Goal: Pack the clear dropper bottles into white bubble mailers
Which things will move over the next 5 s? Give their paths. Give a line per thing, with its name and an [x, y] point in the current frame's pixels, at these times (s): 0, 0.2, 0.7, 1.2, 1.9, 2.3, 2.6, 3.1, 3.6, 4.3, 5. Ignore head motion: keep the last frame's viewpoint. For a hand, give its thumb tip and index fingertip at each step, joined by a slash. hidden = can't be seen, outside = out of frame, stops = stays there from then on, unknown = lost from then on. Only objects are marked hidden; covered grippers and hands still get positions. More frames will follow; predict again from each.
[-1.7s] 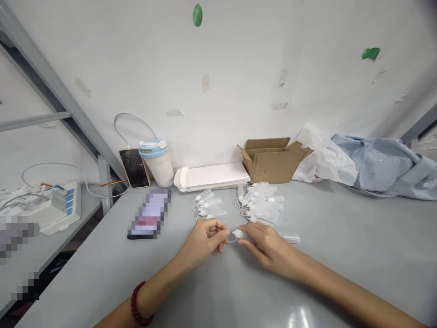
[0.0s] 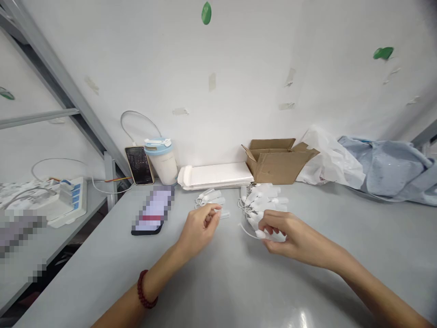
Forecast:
clear dropper bottle with white cap: [270, 236] [263, 238] [260, 237] [258, 238] [257, 239] [257, 240] [255, 242] [252, 245] [253, 240] [251, 244] [219, 201]
left hand: [221, 213]/[223, 210] [231, 222]/[237, 233] [233, 225]/[233, 237] [236, 233]/[239, 243] [237, 234]/[239, 244] [237, 235]/[237, 248] [236, 238]/[239, 250] [235, 242]/[237, 258] [236, 235]/[239, 243] [237, 240]/[237, 251] [208, 205]/[208, 212]
right hand: [268, 239]/[266, 240] [260, 241]/[259, 240] [256, 240]/[256, 239] [252, 242]/[250, 239] [253, 242]/[250, 240] [253, 244]/[250, 242] [252, 245]/[246, 243] [249, 248]/[244, 248] [253, 243]/[243, 237] [250, 247]/[242, 246] [255, 227]/[250, 214]

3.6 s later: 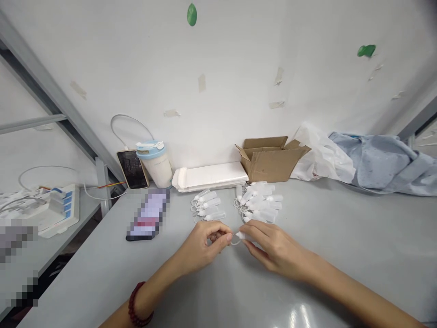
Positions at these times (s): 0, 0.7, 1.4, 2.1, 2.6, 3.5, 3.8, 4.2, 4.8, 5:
clear dropper bottle with white cap: [249, 239] [247, 243] [214, 201] [215, 204] hidden hidden hidden hidden hidden hidden
clear dropper bottle with white cap: hidden hidden hidden [258, 220] [254, 216] [249, 231] [250, 233] [248, 235] [247, 239] [246, 238]
left hand: [231, 235]/[235, 242] [233, 240]/[234, 251] [203, 206]/[204, 213] [196, 204]/[199, 210] [222, 222]/[226, 219] [229, 225]/[228, 238] [230, 226]/[230, 236] [231, 229]/[231, 241] [232, 235]/[232, 245] [233, 237]/[232, 247]
right hand: [248, 241]/[238, 236] [246, 246]/[238, 246] [251, 226]/[246, 213] [261, 228]/[253, 227] [253, 216]/[248, 212] [248, 230]/[242, 229] [247, 233]/[241, 231] [247, 236]/[238, 233] [244, 242]/[235, 238] [243, 243]/[234, 240]

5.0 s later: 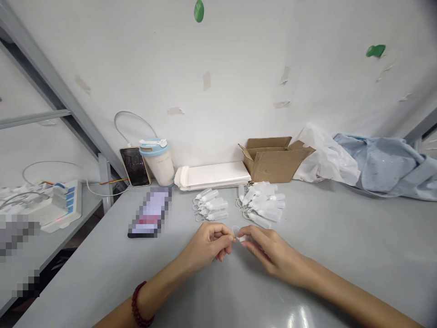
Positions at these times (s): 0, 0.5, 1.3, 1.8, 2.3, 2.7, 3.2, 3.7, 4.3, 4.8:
clear dropper bottle with white cap: [249, 239] [249, 236] [250, 247] [250, 245] [248, 241] [216, 206] [218, 207] hidden hidden hidden
clear dropper bottle with white cap: hidden hidden [260, 220] [260, 220] [260, 220] [260, 220] [256, 224] [254, 221] [253, 228] [251, 232]
left hand: [236, 237]/[234, 247] [234, 236]/[234, 240] [236, 249]/[236, 258] [235, 246]/[234, 252] [232, 242]/[232, 248] [203, 199]/[201, 204] [201, 196]/[199, 201] [224, 215]/[229, 220] [233, 230]/[233, 238] [233, 230]/[233, 239]
right hand: [245, 243]/[237, 240] [246, 240]/[238, 234] [248, 250]/[240, 248] [248, 248]/[239, 247] [246, 247]/[237, 238] [260, 222]/[255, 212] [256, 229]/[253, 225] [254, 222]/[247, 218] [252, 218]/[247, 222] [249, 221]/[246, 227]

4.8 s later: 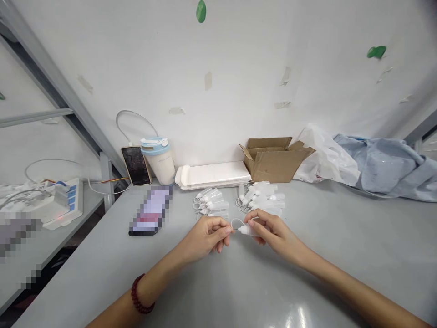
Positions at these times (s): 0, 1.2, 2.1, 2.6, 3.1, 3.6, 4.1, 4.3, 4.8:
clear dropper bottle with white cap: [251, 231] [251, 235] [250, 240] [251, 241] [251, 245] [217, 196] [213, 197] [213, 197] hidden
clear dropper bottle with white cap: hidden hidden hidden hidden hidden hidden [260, 208] [260, 208] [254, 217]
left hand: [233, 228]/[233, 237] [237, 233]/[234, 243] [238, 236]/[235, 249] [238, 239]/[234, 250] [238, 244]/[235, 254] [205, 201]/[205, 206] [202, 204]/[204, 198] [206, 207]/[208, 201] [232, 228]/[234, 226]
right hand: [249, 220]/[246, 226] [245, 223]/[246, 233] [245, 226]/[243, 232] [245, 225]/[243, 234] [244, 228]/[242, 235] [256, 212]/[251, 208] [267, 208]/[255, 205] [263, 209]/[254, 205] [252, 219]/[247, 212]

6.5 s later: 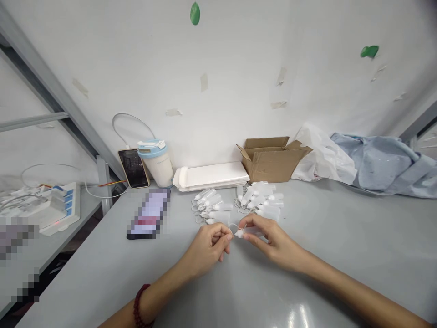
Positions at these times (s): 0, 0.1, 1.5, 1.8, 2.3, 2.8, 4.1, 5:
clear dropper bottle with white cap: [249, 234] [248, 235] [248, 235] [247, 226] [217, 206] [219, 208] hidden hidden
clear dropper bottle with white cap: hidden hidden hidden hidden hidden [261, 206] [249, 220] [247, 222]
left hand: [234, 235]/[233, 244] [234, 236]/[233, 245] [233, 235]/[232, 242] [229, 228]/[229, 234] [204, 204]/[203, 202] [211, 210]/[211, 204] [230, 226]/[232, 234] [229, 223]/[229, 235]
right hand: [245, 233]/[241, 231] [245, 235]/[240, 233] [245, 235]/[240, 233] [247, 231]/[243, 222] [271, 206]/[251, 204] [267, 205]/[252, 203] [250, 214]/[249, 218] [249, 218]/[245, 219]

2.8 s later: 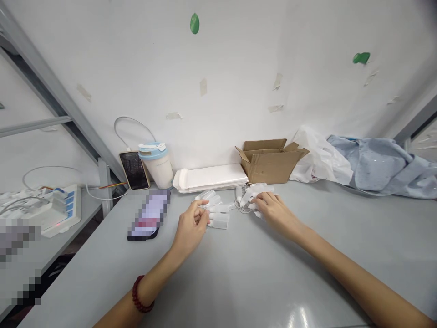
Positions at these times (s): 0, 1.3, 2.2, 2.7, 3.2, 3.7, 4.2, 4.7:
clear dropper bottle with white cap: [259, 207] [247, 221] [246, 222] [243, 230] [243, 233] [243, 226] [243, 231] [223, 205]
left hand: [210, 211]/[210, 205] [229, 227]/[231, 234] [228, 223]/[228, 236] [228, 227]/[228, 236] [229, 231]/[229, 240] [231, 232]/[231, 230] [230, 233]/[228, 242] [211, 208]/[211, 216]
right hand: [266, 206]/[251, 204] [249, 215]/[248, 218] [248, 218]/[244, 220] [245, 228]/[237, 227] [245, 230]/[238, 231] [244, 223]/[241, 226] [243, 228]/[239, 231] [250, 212]/[243, 200]

